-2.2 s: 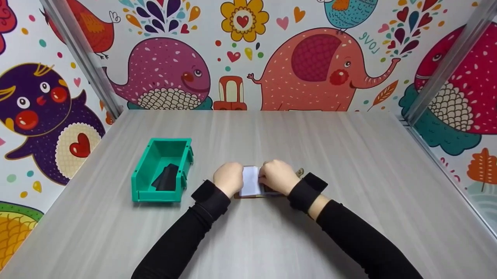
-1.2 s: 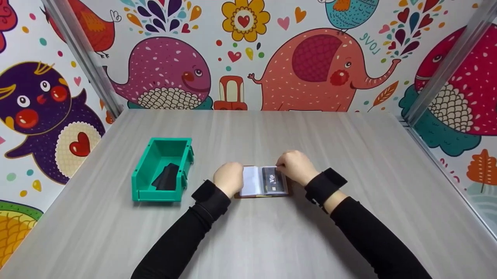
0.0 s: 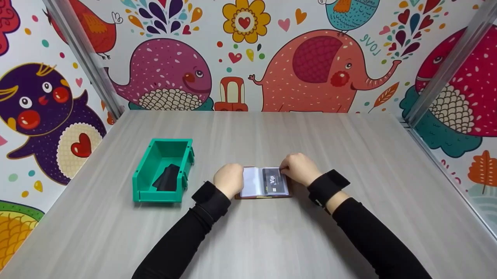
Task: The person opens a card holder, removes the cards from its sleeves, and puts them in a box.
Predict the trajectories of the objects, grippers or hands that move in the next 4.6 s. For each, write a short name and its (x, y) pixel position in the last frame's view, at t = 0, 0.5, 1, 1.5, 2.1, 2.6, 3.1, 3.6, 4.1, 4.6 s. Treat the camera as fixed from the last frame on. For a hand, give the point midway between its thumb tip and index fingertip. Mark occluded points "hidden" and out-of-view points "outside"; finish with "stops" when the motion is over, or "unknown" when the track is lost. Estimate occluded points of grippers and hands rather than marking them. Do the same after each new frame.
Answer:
left hand: (239, 181) (239, 180) (239, 181) (256, 182) (260, 185) (259, 184) (262, 183) (262, 183) (261, 182) (256, 183)

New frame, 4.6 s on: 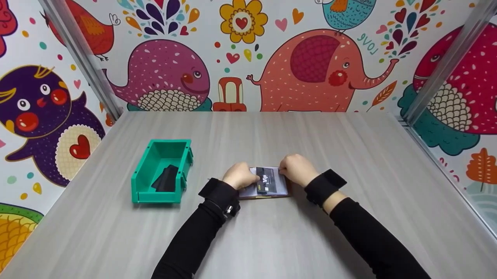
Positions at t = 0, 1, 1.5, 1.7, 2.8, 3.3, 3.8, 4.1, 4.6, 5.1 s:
black VIP card: (266, 180) (253, 176) (224, 155) (210, 153) (156, 161) (164, 168) (165, 182) stops
left hand: (255, 183) (240, 177) (209, 161) (193, 159) (142, 166) (149, 171) (145, 168) (152, 165) (188, 165) (218, 174)

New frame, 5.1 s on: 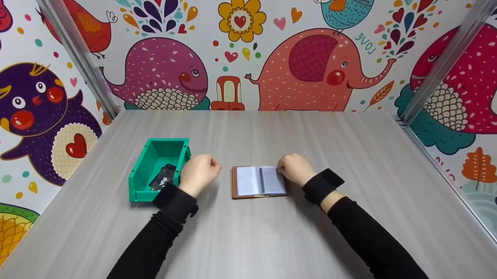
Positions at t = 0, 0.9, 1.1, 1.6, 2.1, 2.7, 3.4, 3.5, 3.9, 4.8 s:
left hand: (216, 172) (234, 184) stops
right hand: (279, 174) (278, 174) (279, 174) (279, 174) (278, 172) (277, 172) (277, 175) (277, 175) (273, 178) (264, 178)

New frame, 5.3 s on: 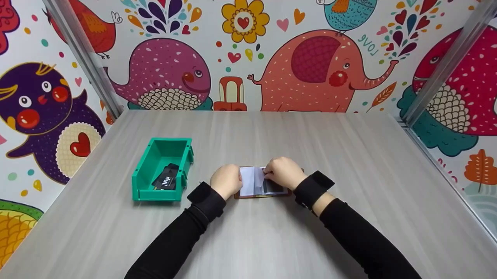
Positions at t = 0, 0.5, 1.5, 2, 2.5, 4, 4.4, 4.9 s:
right hand: (264, 179) (264, 179) (260, 181) (256, 181) (257, 181) (265, 174) (279, 169) (280, 173)

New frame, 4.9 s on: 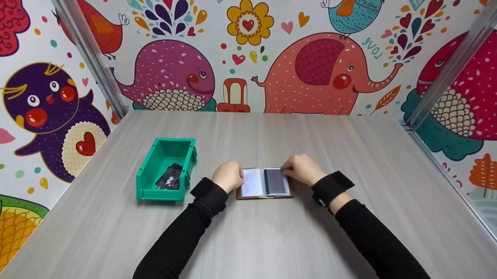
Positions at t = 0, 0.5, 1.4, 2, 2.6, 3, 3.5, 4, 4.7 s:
plain black card: (275, 181) (275, 181) (275, 181) (275, 181) (276, 182) (275, 181) (271, 181) (266, 181) (259, 177)
left hand: (239, 183) (239, 183) (254, 179) (263, 186) (264, 185) (264, 184) (260, 184) (255, 185) (245, 180)

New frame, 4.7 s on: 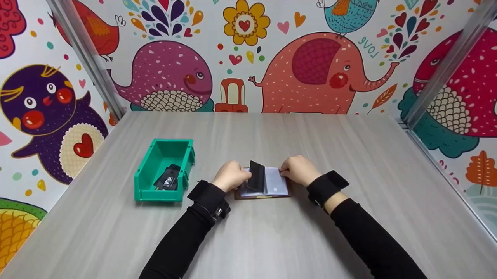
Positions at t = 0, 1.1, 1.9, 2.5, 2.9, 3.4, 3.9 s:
plain black card: (256, 177) (222, 152) (187, 143) (164, 150) (167, 159) (167, 178) (167, 178)
left hand: (243, 180) (210, 160) (176, 151) (151, 157) (152, 163) (152, 162) (161, 157)

